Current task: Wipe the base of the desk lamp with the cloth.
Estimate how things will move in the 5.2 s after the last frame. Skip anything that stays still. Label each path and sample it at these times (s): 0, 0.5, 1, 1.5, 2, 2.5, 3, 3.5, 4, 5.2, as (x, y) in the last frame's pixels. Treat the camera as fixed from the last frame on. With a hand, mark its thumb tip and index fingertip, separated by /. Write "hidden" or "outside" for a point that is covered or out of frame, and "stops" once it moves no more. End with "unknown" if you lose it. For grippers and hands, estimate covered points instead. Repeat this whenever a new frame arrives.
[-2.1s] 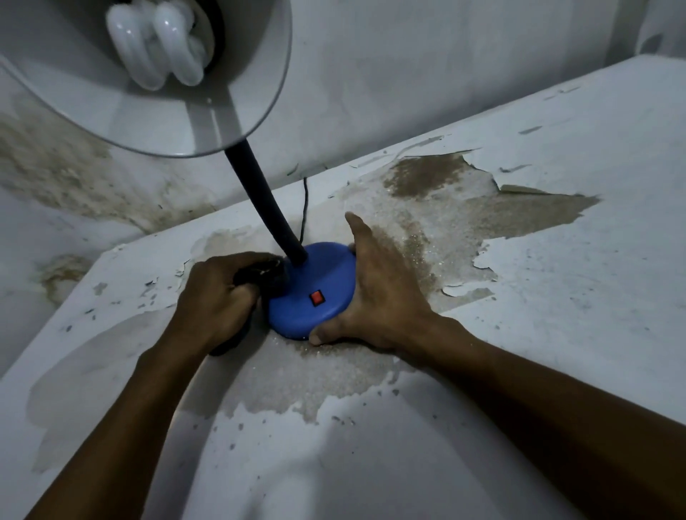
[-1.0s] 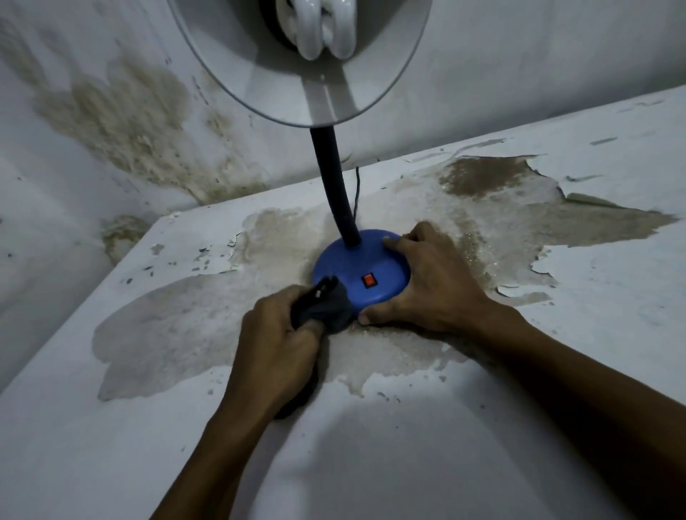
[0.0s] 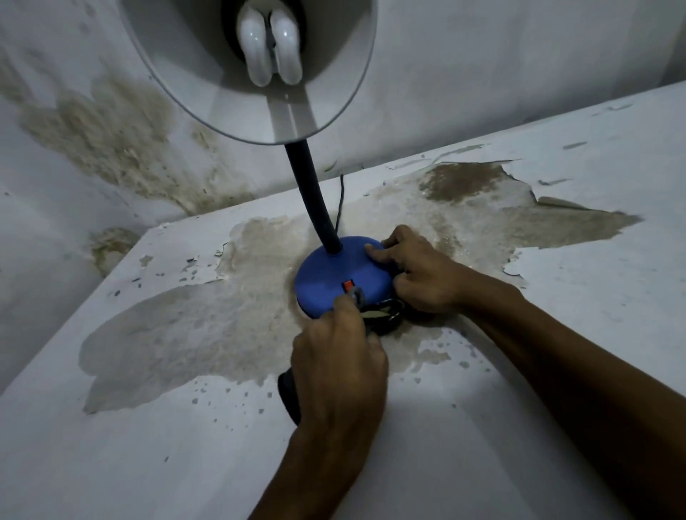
dark grey cloth: (375, 319) (360, 298) (445, 282) (396, 235) (402, 247) (443, 349) (400, 355) (394, 382) (406, 345) (347, 270)
blue desk lamp: (345, 277) (339, 275) (339, 275) (344, 268) (342, 269) (341, 270) (336, 279) (337, 277) (332, 278) (324, 279)
left hand: (368, 310)/(348, 279) (362, 269)/(347, 246) (323, 259)/(295, 233) (382, 306)/(306, 233) (382, 305)/(303, 236) (383, 306)/(307, 240) (353, 331)/(304, 246) (351, 323)/(305, 247) (350, 328)/(303, 246) (348, 327)/(304, 247)
right hand: (387, 272)/(364, 253) (384, 218)/(371, 225) (422, 253)/(420, 248) (357, 204)/(370, 188) (356, 229)/(369, 214) (400, 304)/(405, 303) (376, 298)/(397, 304) (355, 338)/(362, 342) (381, 311)/(374, 302) (369, 268)/(329, 259)

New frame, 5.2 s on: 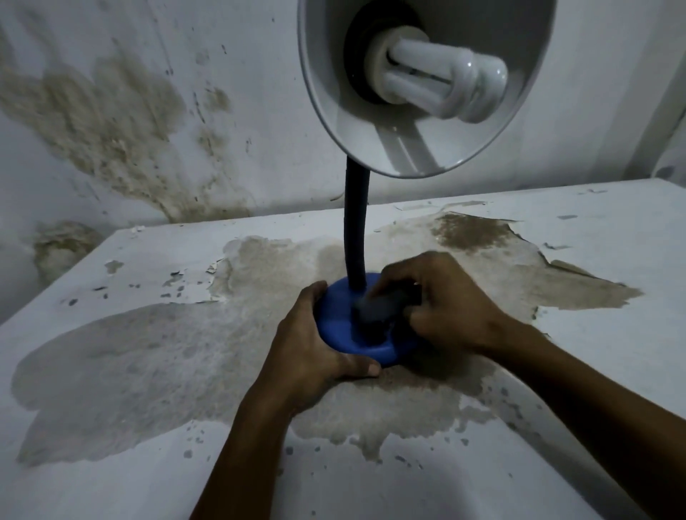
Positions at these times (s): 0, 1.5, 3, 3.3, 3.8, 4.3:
dark grey cloth: (386, 311) (379, 332) (410, 299) (404, 350) (468, 382) (528, 333)
blue desk lamp: (359, 317) (355, 317) (366, 320) (373, 315) (387, 309) (405, 292)
left hand: (380, 374)/(329, 279) (377, 376)/(312, 267) (357, 370)/(296, 265) (416, 385)/(325, 257) (416, 354)/(352, 252) (453, 316)/(378, 267)
right hand: (410, 311)/(368, 296) (394, 327)/(355, 319) (412, 284)/(380, 271) (408, 333)/(386, 326) (468, 358)/(429, 349) (498, 288)/(488, 273)

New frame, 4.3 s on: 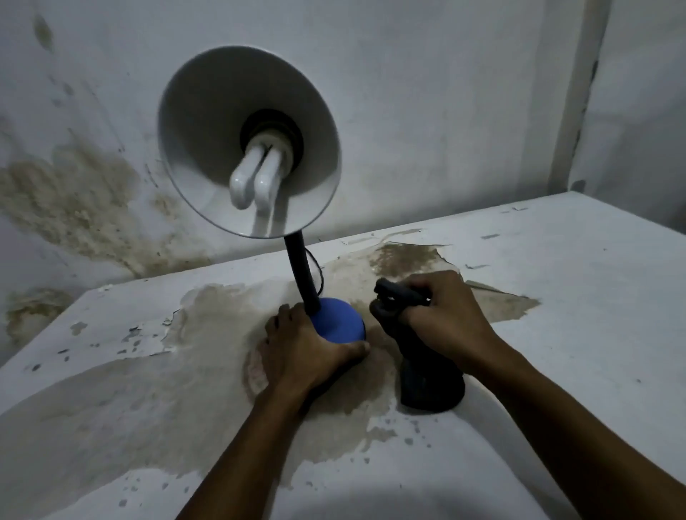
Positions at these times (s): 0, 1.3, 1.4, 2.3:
dark grey cloth: (420, 354) (419, 285) (417, 280) (404, 255)
blue desk lamp: (330, 325) (322, 273) stops
left hand: (369, 343)/(310, 304) (369, 235)/(373, 260) (408, 247)/(408, 264) (429, 260)/(401, 254)
right hand: (395, 316)/(383, 304) (427, 257)/(423, 252) (426, 252)/(421, 251) (413, 251)/(422, 225)

